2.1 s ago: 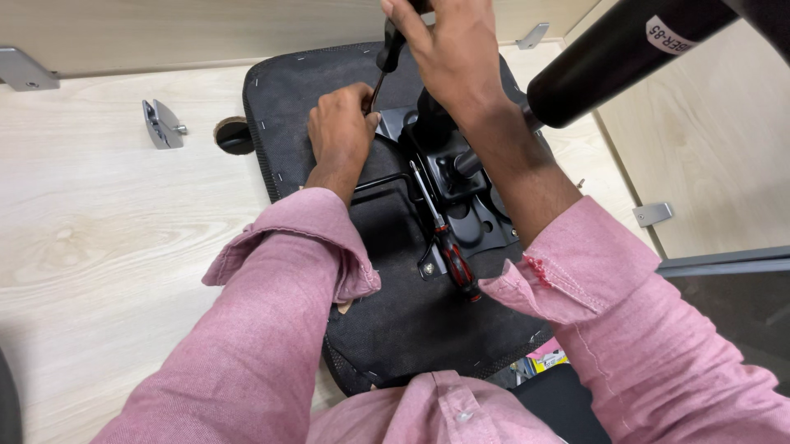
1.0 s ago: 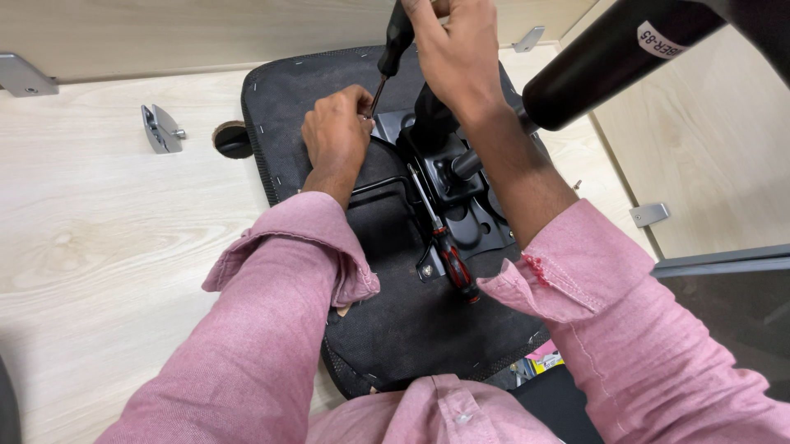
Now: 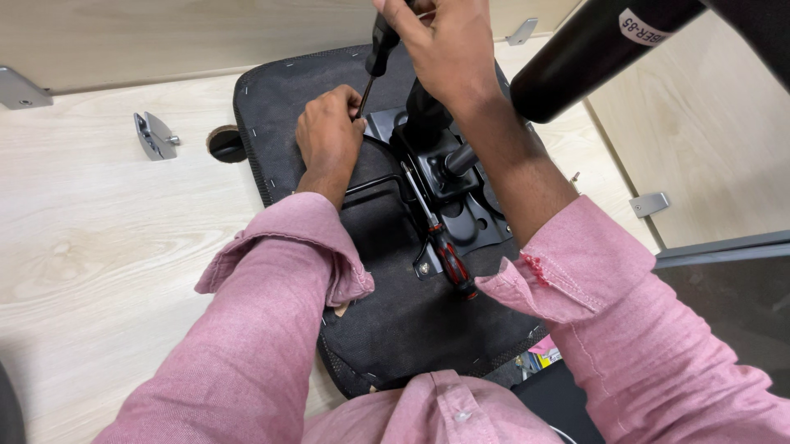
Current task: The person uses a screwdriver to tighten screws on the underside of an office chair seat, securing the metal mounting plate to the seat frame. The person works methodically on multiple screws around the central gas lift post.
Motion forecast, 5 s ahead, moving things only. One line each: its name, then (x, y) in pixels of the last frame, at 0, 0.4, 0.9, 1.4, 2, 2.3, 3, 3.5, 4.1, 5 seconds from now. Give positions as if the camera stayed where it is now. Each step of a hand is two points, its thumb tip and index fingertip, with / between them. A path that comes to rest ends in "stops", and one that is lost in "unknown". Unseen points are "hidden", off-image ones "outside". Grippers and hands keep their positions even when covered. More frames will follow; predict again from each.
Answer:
right hand: outside/(396, 16) outside/(398, 8) outside/(409, 19) outside/(394, 28) outside/(397, 15) outside/(398, 14) (387, 2)/(399, 13) (376, 1)/(394, 25) (373, 5)/(384, 22) outside/(407, 35)

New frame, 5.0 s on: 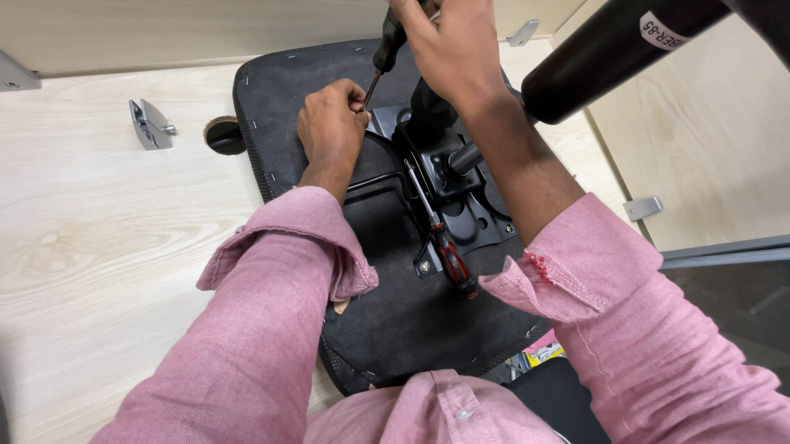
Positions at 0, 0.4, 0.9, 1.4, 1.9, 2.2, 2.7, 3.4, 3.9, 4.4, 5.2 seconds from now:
right hand: outside/(414, 30) outside/(413, 23) (377, 1)/(393, 34) outside/(409, 8) (395, 16)/(399, 11) (398, 15)/(398, 14) (388, 1)/(398, 3) (383, 1)/(392, 10) outside/(402, 14) outside/(405, 27) outside/(414, 22)

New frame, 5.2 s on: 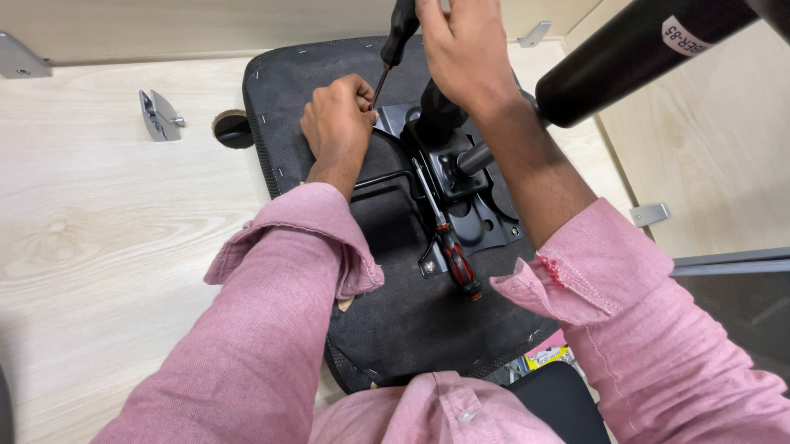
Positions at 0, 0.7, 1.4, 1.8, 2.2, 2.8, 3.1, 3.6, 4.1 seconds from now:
right hand: outside/(427, 16) (399, 11)/(391, 2) (434, 6)/(424, 19) (434, 14)/(422, 22) (429, 12)/(418, 9) (410, 5)/(418, 24) outside/(419, 25) (392, 0)/(408, 12) (381, 10)/(389, 22)

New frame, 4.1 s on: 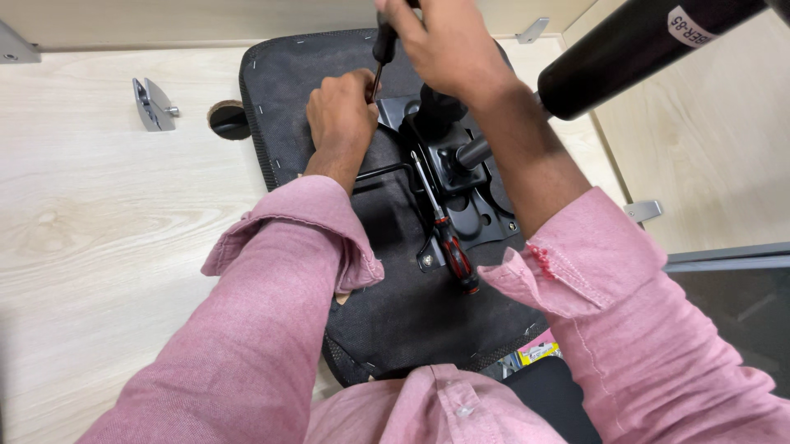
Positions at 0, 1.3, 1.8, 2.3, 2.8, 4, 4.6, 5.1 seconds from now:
black-handled screwdriver: (385, 46) (400, 49) (397, 47) (397, 48) (392, 46) (398, 45) (419, 50) (410, 56)
right hand: (386, 0)/(393, 13) (406, 0)/(402, 8) (404, 1)/(397, 10) (407, 5)/(406, 14) outside/(407, 16) (398, 12)/outside (428, 20)/(438, 33) (418, 34)/(431, 17)

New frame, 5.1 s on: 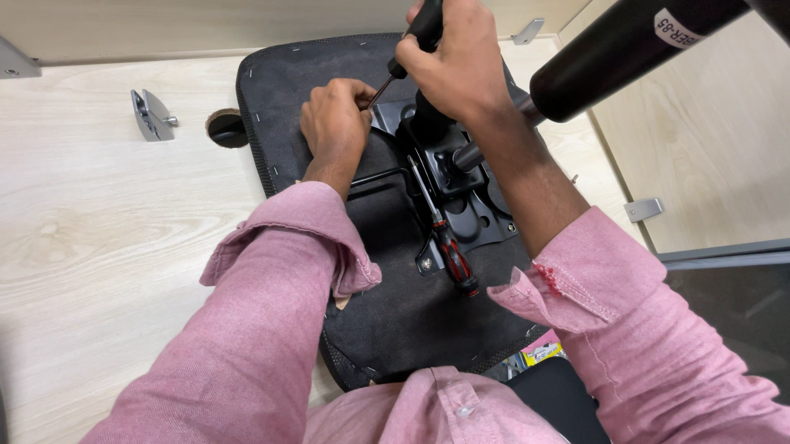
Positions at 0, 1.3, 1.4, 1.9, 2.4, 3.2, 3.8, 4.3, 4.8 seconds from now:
black-handled screwdriver: (402, 62) (393, 50) (393, 49) (390, 44) (390, 46) (387, 45) (393, 59) (400, 62) (400, 60)
right hand: (410, 40)/(422, 23) outside/(406, 12) outside/(402, 16) outside/(407, 18) outside/(405, 22) outside/(403, 9) (408, 22)/(401, 23) (419, 28)/(411, 21) (425, 25)/(417, 23)

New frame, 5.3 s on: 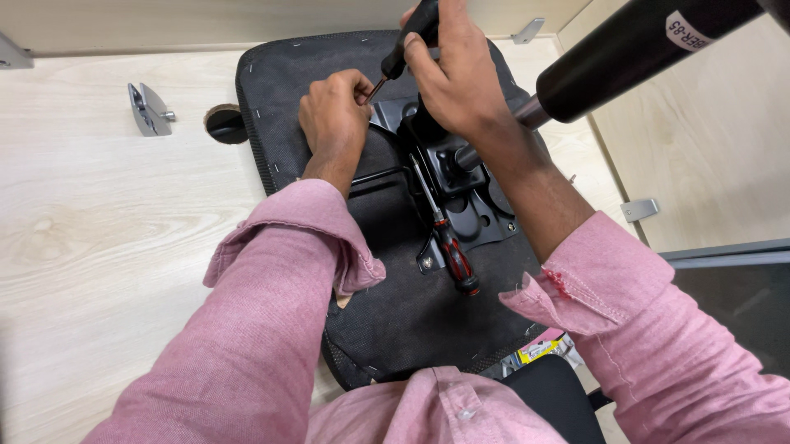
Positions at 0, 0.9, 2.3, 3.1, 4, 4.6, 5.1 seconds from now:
black-handled screwdriver: (396, 60) (402, 51) (405, 52) (402, 65) (386, 45) (392, 53) (387, 56)
right hand: (413, 33)/(417, 11) (417, 18)/(422, 6) (420, 30)/(427, 12) (413, 46)/(415, 38) (406, 8)/(411, 29) (408, 13)/(412, 36) (399, 12)/(399, 37)

